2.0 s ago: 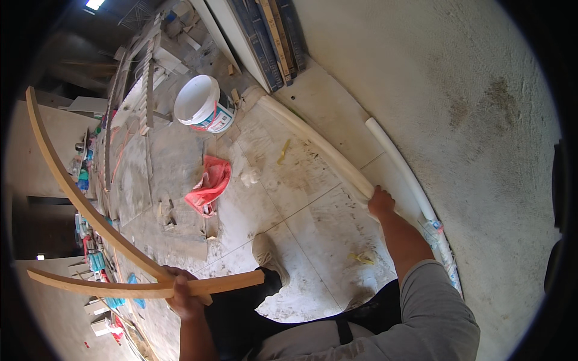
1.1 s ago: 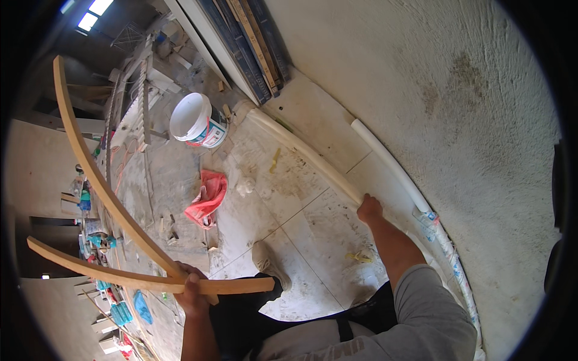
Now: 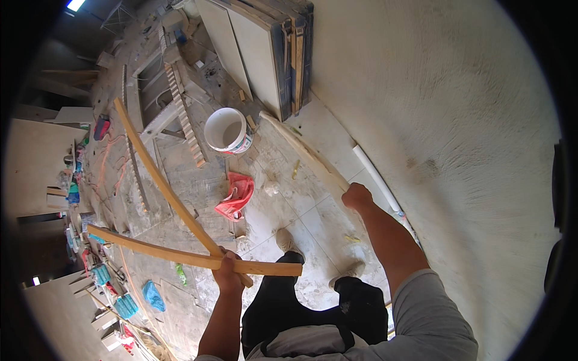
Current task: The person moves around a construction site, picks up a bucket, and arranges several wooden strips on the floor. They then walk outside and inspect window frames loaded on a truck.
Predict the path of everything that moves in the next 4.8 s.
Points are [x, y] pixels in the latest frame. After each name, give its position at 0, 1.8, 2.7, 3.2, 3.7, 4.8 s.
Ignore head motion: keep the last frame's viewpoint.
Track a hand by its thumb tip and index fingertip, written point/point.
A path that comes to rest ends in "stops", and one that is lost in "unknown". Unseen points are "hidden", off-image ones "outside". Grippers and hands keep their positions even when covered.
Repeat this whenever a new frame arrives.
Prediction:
wooden strip: [185, 258] [244, 169] hidden hidden hidden outside
long plastic-wrapped bundle of trim: [352, 197] [436, 289] [375, 344] outside outside hidden
left hand: [231, 255]/[225, 248] [203, 125]/[212, 127] [239, 92]/[253, 104] [258, 48]/[273, 74] [466, 275]/[434, 250] outside
right hand: [350, 197]/[351, 195] [331, 204]/[332, 190] [316, 269]/[330, 251] [304, 303]/[316, 290] [329, 343]/[342, 334] unknown

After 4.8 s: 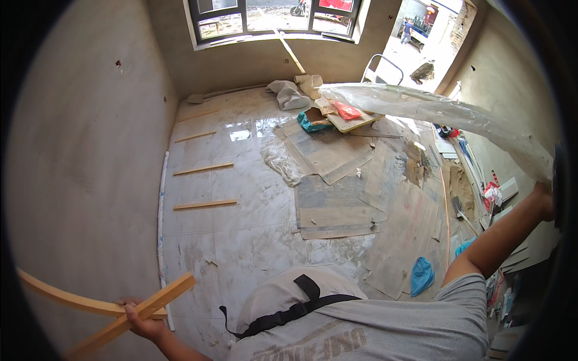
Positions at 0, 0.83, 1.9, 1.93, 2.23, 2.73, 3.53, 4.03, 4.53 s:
wooden strip: [86, 303] hidden [148, 194] [153, 197] [168, 248] [192, 320] [204, 331] [200, 326] [189, 319]
wooden strip: [135, 316] [178, 194] [122, 255] [125, 251] [164, 224] [197, 272] [199, 290] [198, 286] [190, 282]
long plastic-wrapped bundle of trim: hidden [326, 267] [324, 148] stops
left hand: [127, 307]/[123, 297] [163, 161]/[162, 166] [185, 276]/[174, 276] [191, 273]/[182, 273] [211, 270]/[212, 278] [254, 323]/[257, 329] [249, 328]/[252, 334] [253, 323]/[255, 331] [287, 317]/[291, 321]

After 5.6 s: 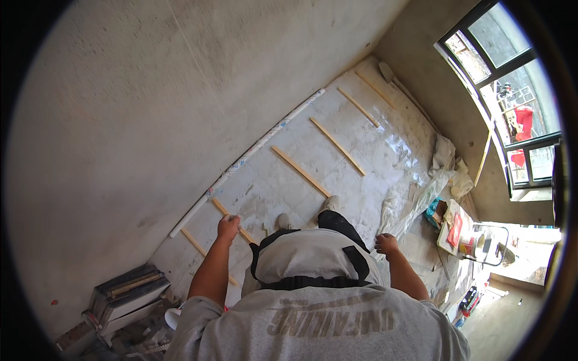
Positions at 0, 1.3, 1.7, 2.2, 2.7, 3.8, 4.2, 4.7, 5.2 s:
left hand: [239, 217]/[238, 221] [273, 190]/[274, 195] [273, 184]/[270, 190] [305, 114]/[302, 121] [291, 149]/[288, 156] [284, 130]/[282, 136] [291, 139]/[289, 146] [292, 115]/[288, 120] [348, 113]/[345, 113]
right hand: [377, 237]/[377, 237] [402, 231]/[403, 227] [401, 173]/[401, 180] [413, 180]/[415, 183] [413, 167]/[413, 170] [412, 139]/[413, 144] [418, 133]/[418, 138] [417, 165]/[416, 169] [410, 229]/[406, 230]

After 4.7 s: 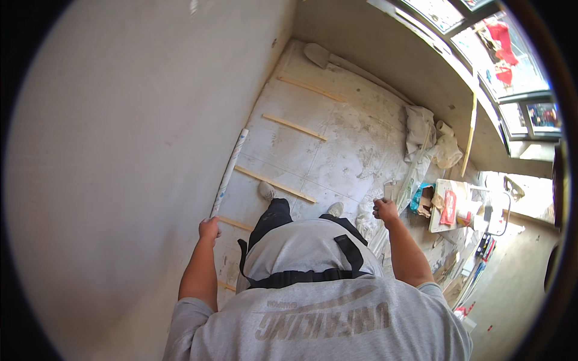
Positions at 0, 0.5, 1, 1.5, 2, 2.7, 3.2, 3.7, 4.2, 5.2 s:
long plastic-wrapped bundle of trim: [402, 200] [402, 200] [402, 200] [402, 200] [402, 200] [363, 253] [374, 289] [379, 314] [424, 336] [469, 314]
left hand: [216, 217]/[216, 222] [271, 179]/[267, 180] [352, 143]/[349, 143] [407, 174]/[405, 173] [395, 218]/[396, 212] [391, 213]/[396, 212] [400, 238]/[414, 240] [423, 250]/[427, 245] [437, 292]/[440, 290] [495, 260]/[503, 263]
right hand: [375, 201]/[375, 204] [386, 254]/[382, 256] [353, 272]/[348, 273] [341, 281]/[333, 277] [346, 271]/[342, 269] [356, 250]/[350, 246] [365, 281]/[364, 279] [385, 316]/[387, 313] [393, 349]/[393, 343] [452, 335]/[452, 334]

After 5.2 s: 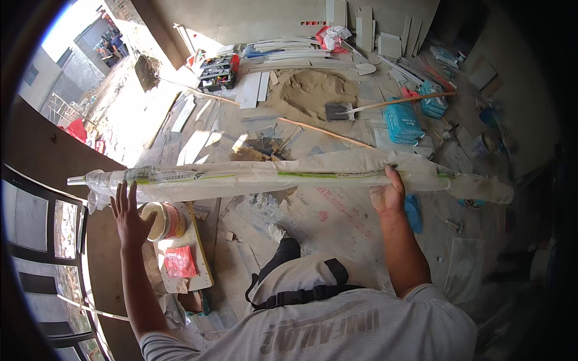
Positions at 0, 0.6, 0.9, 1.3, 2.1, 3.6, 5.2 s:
long plastic-wrapped bundle of trim: [312, 173] [271, 94] [265, 62] [247, 52] [255, 40] [237, 37] hidden
left hand: [152, 217]/[135, 185] [130, 133]/[128, 121] [127, 120]/[126, 108] [115, 122]/[110, 120] [148, 75]/[143, 76] [141, 141]/[144, 146] [150, 123]/[152, 126]
right hand: [389, 172]/[388, 161] [338, 76]/[337, 73] [307, 46]/[307, 46] [257, 42]/[257, 44] [275, 36]/[276, 40] [232, 49]/[234, 51] [138, 77]/[140, 76]

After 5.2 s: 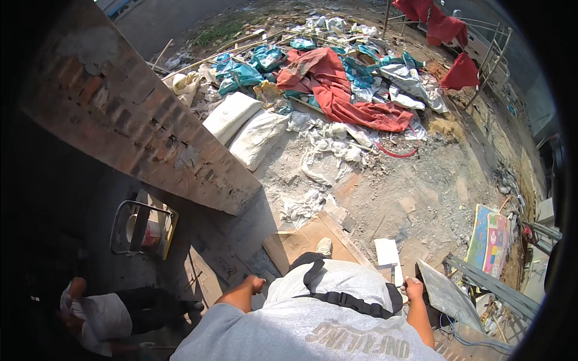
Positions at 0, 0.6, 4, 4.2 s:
left hand: [264, 282]/[262, 282] [336, 142]/[336, 147] [473, 85]/[471, 85] [481, 85]/[478, 85]
right hand: [408, 277]/[407, 281] [404, 263]/[400, 265] [498, 143]/[497, 143] [498, 140]/[498, 141]

